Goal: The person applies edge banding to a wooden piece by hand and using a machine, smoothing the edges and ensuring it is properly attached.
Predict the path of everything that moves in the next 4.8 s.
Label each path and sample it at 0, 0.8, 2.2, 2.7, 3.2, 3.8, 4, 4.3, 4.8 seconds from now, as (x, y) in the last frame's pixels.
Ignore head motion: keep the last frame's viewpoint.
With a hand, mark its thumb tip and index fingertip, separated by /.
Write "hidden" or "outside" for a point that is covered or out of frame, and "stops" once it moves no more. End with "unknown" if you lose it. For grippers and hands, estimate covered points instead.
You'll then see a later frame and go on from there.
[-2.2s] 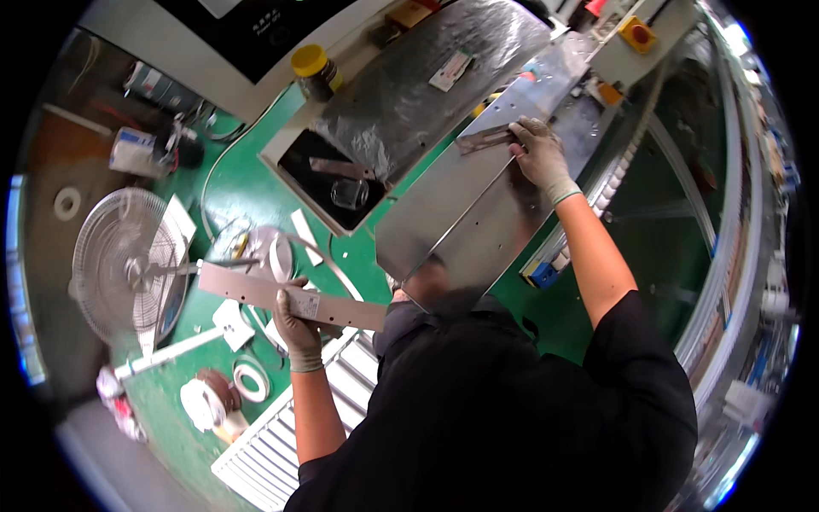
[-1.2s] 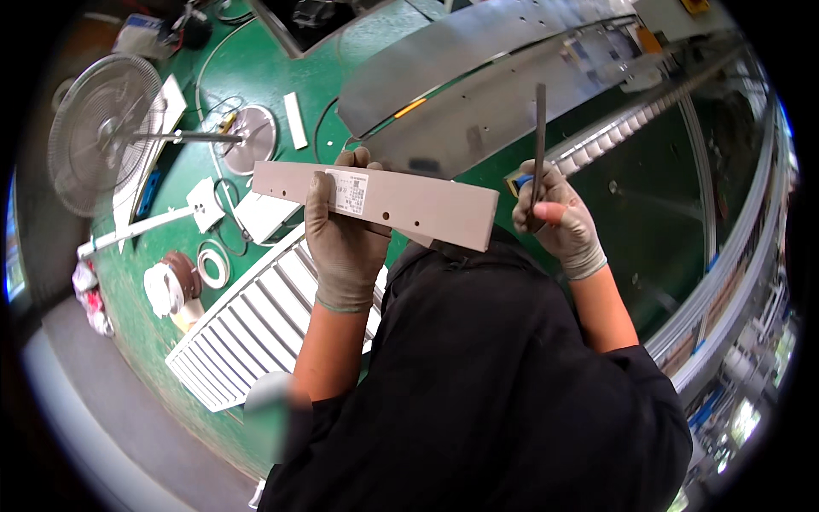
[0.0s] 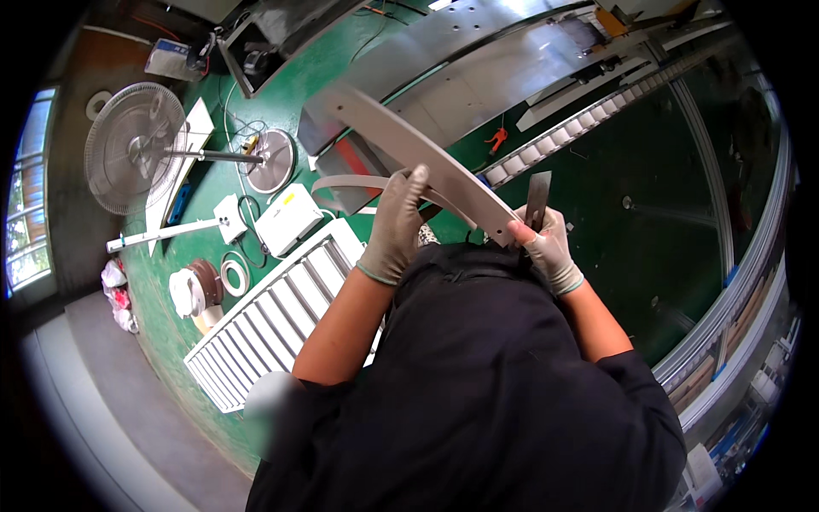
pinkish-beige wooden board: (429, 160) (497, 147) (468, 168) (466, 168) (475, 172) stops
flat slotted metal scraper blade: (535, 211) (570, 206) (584, 229) (591, 230) (585, 217) stops
long loose edge banding strip: (348, 182) (408, 88) (404, 99) (408, 94) (419, 101) (419, 105) stops
left hand: (417, 167)/(433, 168) (477, 118)/(459, 89) (457, 98)/(443, 64) (459, 95)/(441, 60) (462, 97)/(451, 63) stops
right hand: (511, 223)/(510, 224) (554, 201)/(548, 208) (586, 251)/(568, 229) (582, 249)/(567, 227) (578, 238)/(570, 212) (591, 231)/(568, 217) (593, 228)/(567, 214) stops

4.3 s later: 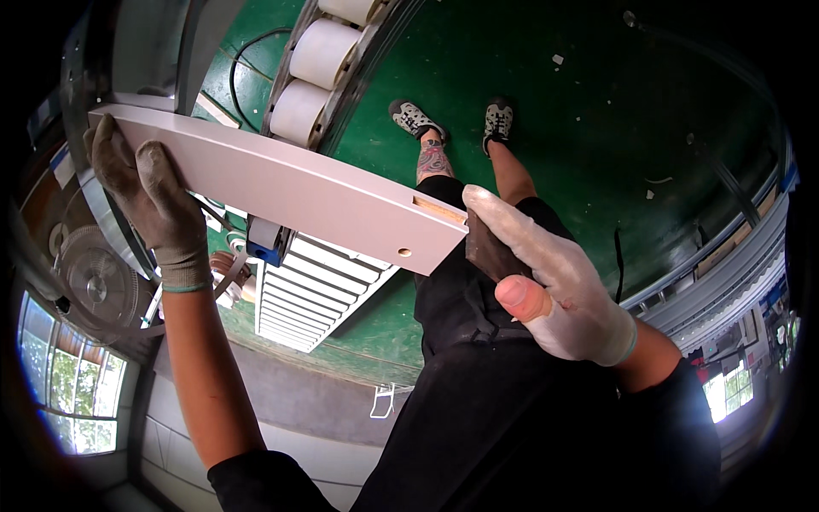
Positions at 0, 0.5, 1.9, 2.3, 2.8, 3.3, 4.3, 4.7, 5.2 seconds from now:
flat slotted metal scraper blade: (495, 253) (502, 254) (509, 242) (506, 244) (504, 246) (525, 240) (506, 254) stops
long loose edge banding strip: (109, 330) (110, 334) (112, 336) (112, 335) (114, 335) (129, 337) (119, 334) (120, 333) (111, 326)
right hand: (505, 292)/(470, 200) (511, 280)/(473, 206) (523, 269)/(479, 191) (515, 284)/(486, 188) (516, 269)/(472, 203) (537, 279)/(496, 179) (512, 295)/(473, 202) (517, 289)/(473, 200) (517, 301)/(471, 198)

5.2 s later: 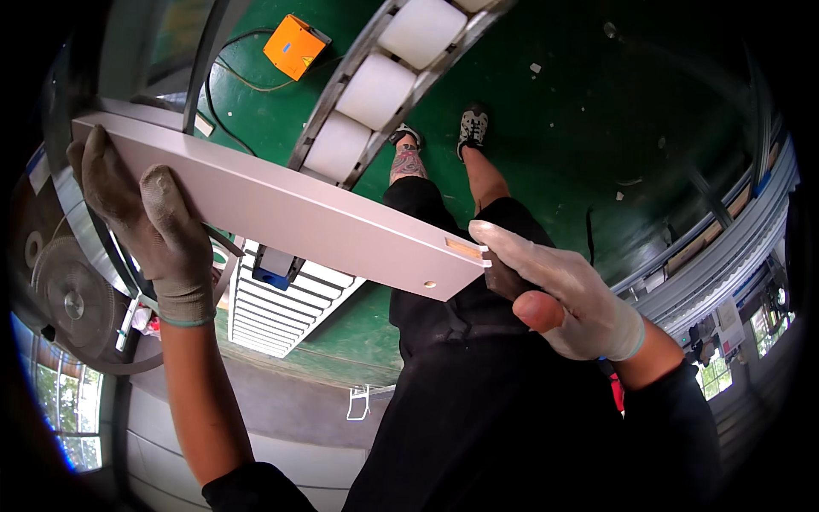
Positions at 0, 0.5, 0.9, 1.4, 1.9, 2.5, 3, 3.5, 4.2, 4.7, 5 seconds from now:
pinkish-beige wooden board: (271, 205) (268, 192) (265, 183) (265, 194) (264, 185) (267, 190) (256, 170) (266, 167) (259, 156) (223, 207) (164, 326)
flat slotted metal scraper blade: (511, 279) (492, 266) (513, 260) (507, 264) (504, 257) (498, 259) (475, 231) (472, 228) (415, 196) (381, 230) (389, 282)
long loose edge banding strip: (115, 367) (129, 381) (125, 381) (106, 378) (113, 377) (99, 377) (91, 349) (76, 331) (138, 315) (181, 303) (163, 371)
old split-ended edge banding strip: hidden (459, 239) (449, 219) (463, 226) (454, 212) (458, 218) (422, 192) (433, 179) (376, 158) (339, 208) (346, 256)
left hand: (154, 175)/(102, 130) (159, 162)/(104, 122) (158, 154)/(107, 118) (164, 172)/(104, 128) (170, 163)/(109, 125) (174, 169)/(111, 130) (168, 152)/(114, 121) (196, 146)/(120, 114) (189, 161)/(157, 145) (207, 213)/(206, 179) (151, 345)/(136, 288)
right hand: (525, 320)/(479, 226) (493, 288)/(463, 206) (532, 313)/(513, 232) (519, 316)/(517, 234) (517, 303)/(511, 223) (510, 294)/(503, 224) (503, 275)/(489, 209) (496, 272)/(479, 205) (431, 238)/(420, 179) (397, 267)/(383, 206) (410, 319)/(380, 254)

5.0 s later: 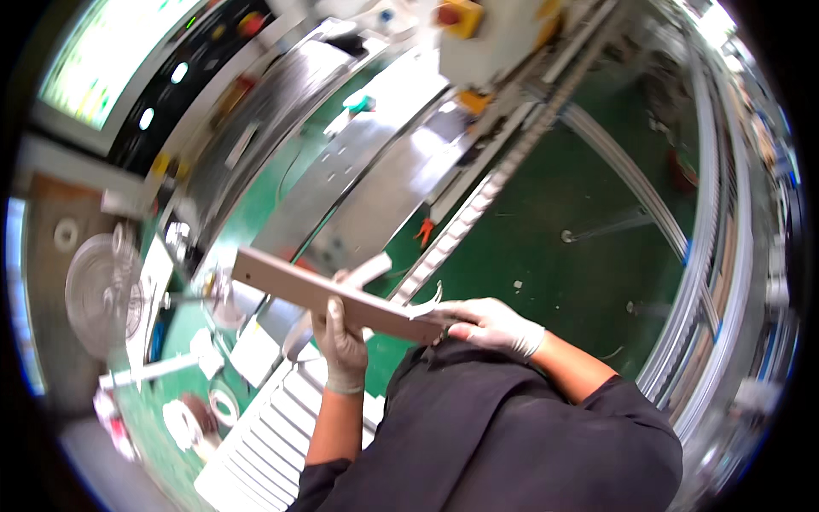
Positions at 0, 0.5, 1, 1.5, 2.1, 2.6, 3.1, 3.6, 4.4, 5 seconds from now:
pinkish-beige wooden board: (337, 300) (255, 334) (291, 375) (393, 392) (319, 427) (327, 422) (354, 407) (345, 413) (320, 432) (277, 482)
flat slotted metal scraper blade: (442, 317) (352, 214) (355, 199) stops
long loose edge banding strip: (297, 333) (252, 306) (275, 342) (330, 434) (279, 477) (277, 442) (277, 404) (279, 370) hidden hidden
old split-ended edge banding strip: (426, 305) (326, 304) (343, 312) (303, 337) hidden hidden (279, 402) (332, 426) (327, 448) (491, 269)
left hand: (326, 300)/(331, 279) (211, 343)/(223, 317) (261, 404)/(260, 366) (371, 393)/(328, 386) (262, 438)/(270, 422) (251, 421)/(264, 412) (272, 392)/(277, 390) (262, 404)/(273, 409) (300, 432)/(304, 428) (260, 481)/(255, 482)
right hand: (450, 334)/(437, 310) (375, 220)/(351, 188) (396, 295)/(350, 275) (300, 329)/(302, 331) (271, 420)/(272, 419) (267, 426)/(274, 422) (283, 410)/(291, 409) (347, 419)/(337, 404) (318, 447)/(335, 446) (518, 269)/(511, 264)

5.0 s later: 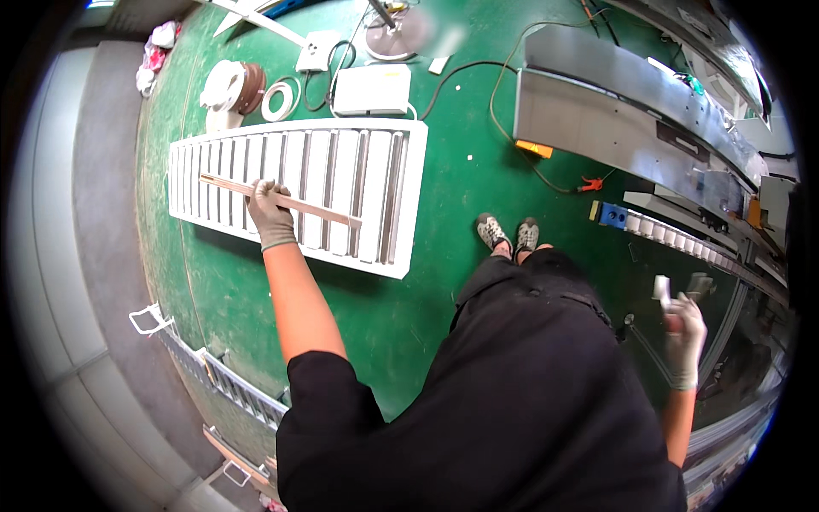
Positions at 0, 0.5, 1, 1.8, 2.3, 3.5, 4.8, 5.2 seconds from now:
pinkish-beige wooden board: (282, 201) (363, 158) (491, 125) (575, 141) (603, 198) (655, 160) (703, 145) (695, 90)
flat slotted metal scraper blade: (683, 143) (683, 143) (675, 145) (679, 187) (655, 128) (707, 189) (768, 208) (734, 143)
long loose edge banding strip: hidden (402, 90) (500, 76) (614, 183) (564, 120) (618, 73) (703, 62) (676, 6)
left hand: (267, 184)/(259, 180) (329, 116)/(336, 124) (423, 66)/(448, 87) (575, 121)/(577, 118) (599, 182)/(624, 166) (662, 81)/(669, 118) (710, 150)/(699, 110) (702, 128)/(699, 94)
right hand: (672, 314)/(674, 307) (706, 275)/(705, 268) (656, 167)/(679, 145) (673, 197)/(642, 177) (628, 142)/(636, 137) (668, 209)/(671, 209) (709, 214)/(737, 173) (683, 159)/(701, 104)

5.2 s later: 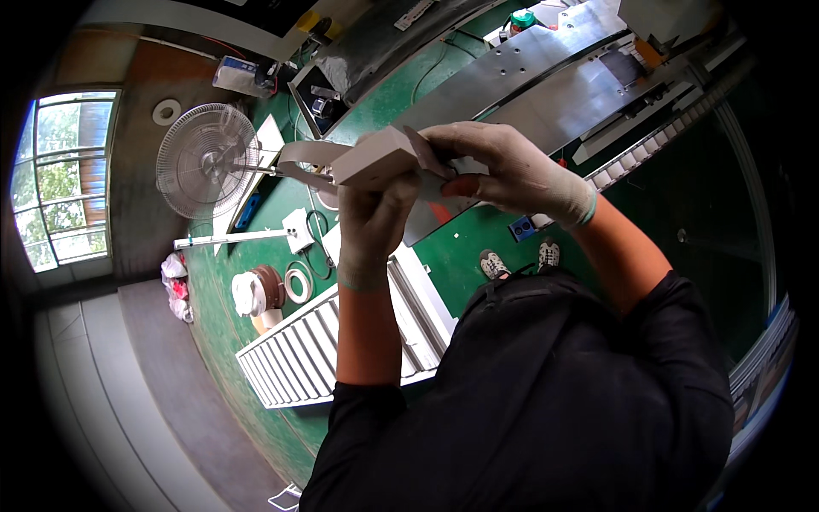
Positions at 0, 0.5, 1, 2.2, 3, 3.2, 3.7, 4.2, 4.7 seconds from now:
pinkish-beige wooden board: (381, 161) (378, 184) (367, 171) (468, 217) (481, 206) (483, 200) (491, 199) (470, 217) (429, 236)
flat slotted metal scraper blade: (429, 154) (435, 175) (416, 167) (452, 160) (471, 142) (473, 139) (475, 133) (433, 156) (379, 172)
long loose edge banding strip: (301, 156) (314, 160) (321, 143) (405, 93) (416, 72) (411, 68) (420, 68) (384, 116) (327, 172)
left hand: (408, 179)/(399, 143) (402, 180)/(403, 169) (387, 189)/(375, 148) (388, 125)/(414, 120) (405, 107)/(428, 105) (410, 101)/(430, 102) (411, 100)/(431, 98) (376, 151)/(394, 142) (337, 187)/(349, 172)
right hand: (445, 194)/(416, 138) (440, 190)/(412, 157) (432, 194)/(403, 147) (453, 187)/(465, 142) (475, 182)/(491, 129) (477, 172)/(490, 121) (477, 167)/(486, 117) (453, 178)/(448, 142) (386, 186)/(383, 168)

